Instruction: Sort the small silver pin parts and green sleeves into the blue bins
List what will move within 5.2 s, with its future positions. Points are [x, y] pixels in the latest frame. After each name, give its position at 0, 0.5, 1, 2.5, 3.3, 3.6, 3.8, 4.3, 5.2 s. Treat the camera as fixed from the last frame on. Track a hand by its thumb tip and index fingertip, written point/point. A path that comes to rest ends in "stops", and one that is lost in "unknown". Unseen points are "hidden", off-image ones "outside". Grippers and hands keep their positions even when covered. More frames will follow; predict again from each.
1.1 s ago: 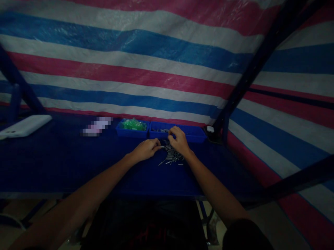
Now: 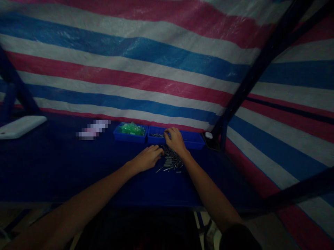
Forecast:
left hand: [160, 156]/[163, 156] [152, 141]/[154, 139] [153, 139]/[153, 137] [155, 141]/[156, 146] [157, 148]/[156, 150] [152, 153]/[152, 149] [146, 149]/[147, 144] [151, 144]/[151, 147] [165, 157]/[163, 155]
right hand: [165, 133]/[164, 132] [155, 144]/[155, 139] [160, 140]/[160, 138] [159, 138]/[158, 138] [157, 138]/[157, 139] [157, 139]/[157, 140] [156, 140]/[156, 140] [152, 147]/[150, 142] [165, 135]/[166, 134]

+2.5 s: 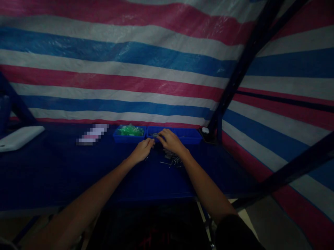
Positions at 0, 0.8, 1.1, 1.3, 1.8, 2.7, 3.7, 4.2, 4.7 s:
left hand: [154, 140]/[155, 145] [156, 146]/[155, 149] [152, 152]/[151, 148] [146, 148]/[146, 144] [150, 143]/[150, 146] [164, 154]/[163, 153] [158, 139]/[158, 136] [154, 134]/[157, 129] [162, 152]/[162, 150]
right hand: [157, 137]/[157, 137] [155, 137]/[155, 138] [155, 138]/[156, 139] [155, 139]/[155, 139] [151, 146]/[149, 141] [163, 133]/[163, 133] [158, 137]/[157, 135] [162, 135]/[161, 132] [165, 134]/[163, 132]

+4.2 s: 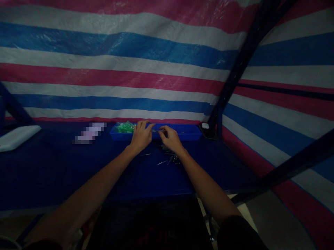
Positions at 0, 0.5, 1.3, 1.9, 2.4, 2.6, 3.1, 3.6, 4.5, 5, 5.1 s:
left hand: [152, 131]/[155, 126] [161, 149]/[161, 147] [154, 132]/[154, 128] [154, 131]/[154, 130] [158, 145]/[159, 144] [157, 146]/[159, 146] [156, 132]/[156, 131] [158, 132]/[157, 132] [156, 130]/[155, 128] [148, 129]/[148, 127] [148, 129]/[148, 127]
right hand: [160, 132]/[159, 129] [163, 130]/[161, 129] [156, 137]/[153, 133] [161, 132]/[161, 135] [168, 134]/[164, 126] [164, 136]/[159, 130] [158, 136]/[156, 134] [158, 134]/[158, 131] [158, 131]/[158, 130] [166, 128]/[164, 129] [165, 129]/[164, 130]

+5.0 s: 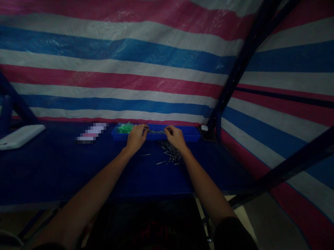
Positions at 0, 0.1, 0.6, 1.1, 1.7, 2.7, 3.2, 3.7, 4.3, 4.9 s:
pile of silver pins: [169, 153] [169, 153] [169, 153] [161, 147] [153, 148] [155, 152] stops
left hand: [148, 130]/[148, 128] [148, 131]/[148, 128] [167, 152]/[168, 145] [153, 145]/[155, 144] [150, 143]/[151, 144] [157, 136]/[157, 136] [159, 137]/[158, 132] [159, 140]/[161, 137] [159, 137]/[160, 136] [157, 135]/[158, 141]
right hand: [165, 130]/[164, 131] [165, 131]/[164, 132] [170, 145]/[170, 143] [161, 147]/[161, 142] [152, 146]/[153, 146] [159, 139]/[159, 136] [162, 136]/[162, 139] [162, 136]/[164, 141] [161, 137]/[163, 141] [161, 138]/[160, 136]

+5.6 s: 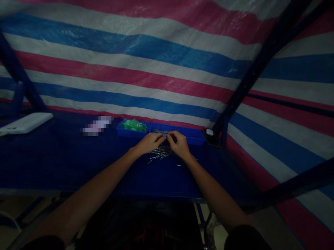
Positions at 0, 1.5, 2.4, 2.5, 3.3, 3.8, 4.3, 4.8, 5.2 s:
small silver pin part: [166, 136] [162, 137] [159, 127] [158, 126] [163, 137] [164, 136] [173, 129] [180, 144] hidden
left hand: [166, 139]/[163, 143] [161, 136]/[161, 138] [158, 128]/[157, 128] [156, 127]/[156, 126] [162, 134]/[160, 142] [163, 136]/[164, 135] [165, 137]/[165, 138] [169, 149]/[167, 144] [171, 155]/[170, 148]
right hand: [168, 135]/[167, 136] [164, 141]/[162, 136] [172, 133]/[173, 127] [177, 131]/[178, 126] [166, 139]/[165, 137] [167, 137]/[167, 134] [175, 132]/[174, 132] [182, 145]/[180, 146] [173, 144]/[171, 146]

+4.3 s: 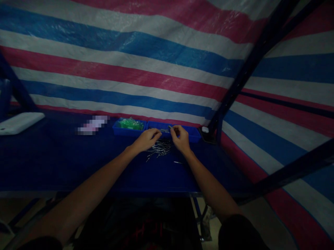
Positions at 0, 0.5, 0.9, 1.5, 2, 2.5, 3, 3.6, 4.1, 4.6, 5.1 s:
small silver pin part: [170, 127] [177, 141] hidden hidden hidden hidden hidden hidden hidden hidden hidden
left hand: [162, 135]/[162, 136] [167, 147]/[164, 142] [168, 153]/[167, 145] [164, 151]/[165, 146] [163, 150]/[165, 146] [162, 144]/[163, 141] [163, 140]/[163, 141] [164, 142]/[165, 141] [164, 137]/[162, 143] [165, 139]/[165, 141] [165, 139]/[165, 136]
right hand: [172, 130]/[171, 130] [178, 143]/[177, 144] [170, 142]/[168, 143] [165, 140]/[164, 142] [164, 141]/[164, 143] [164, 143]/[164, 144] [165, 140]/[166, 145] [166, 139]/[167, 146] [166, 141]/[165, 142] [166, 140]/[165, 137] [169, 138]/[167, 139]

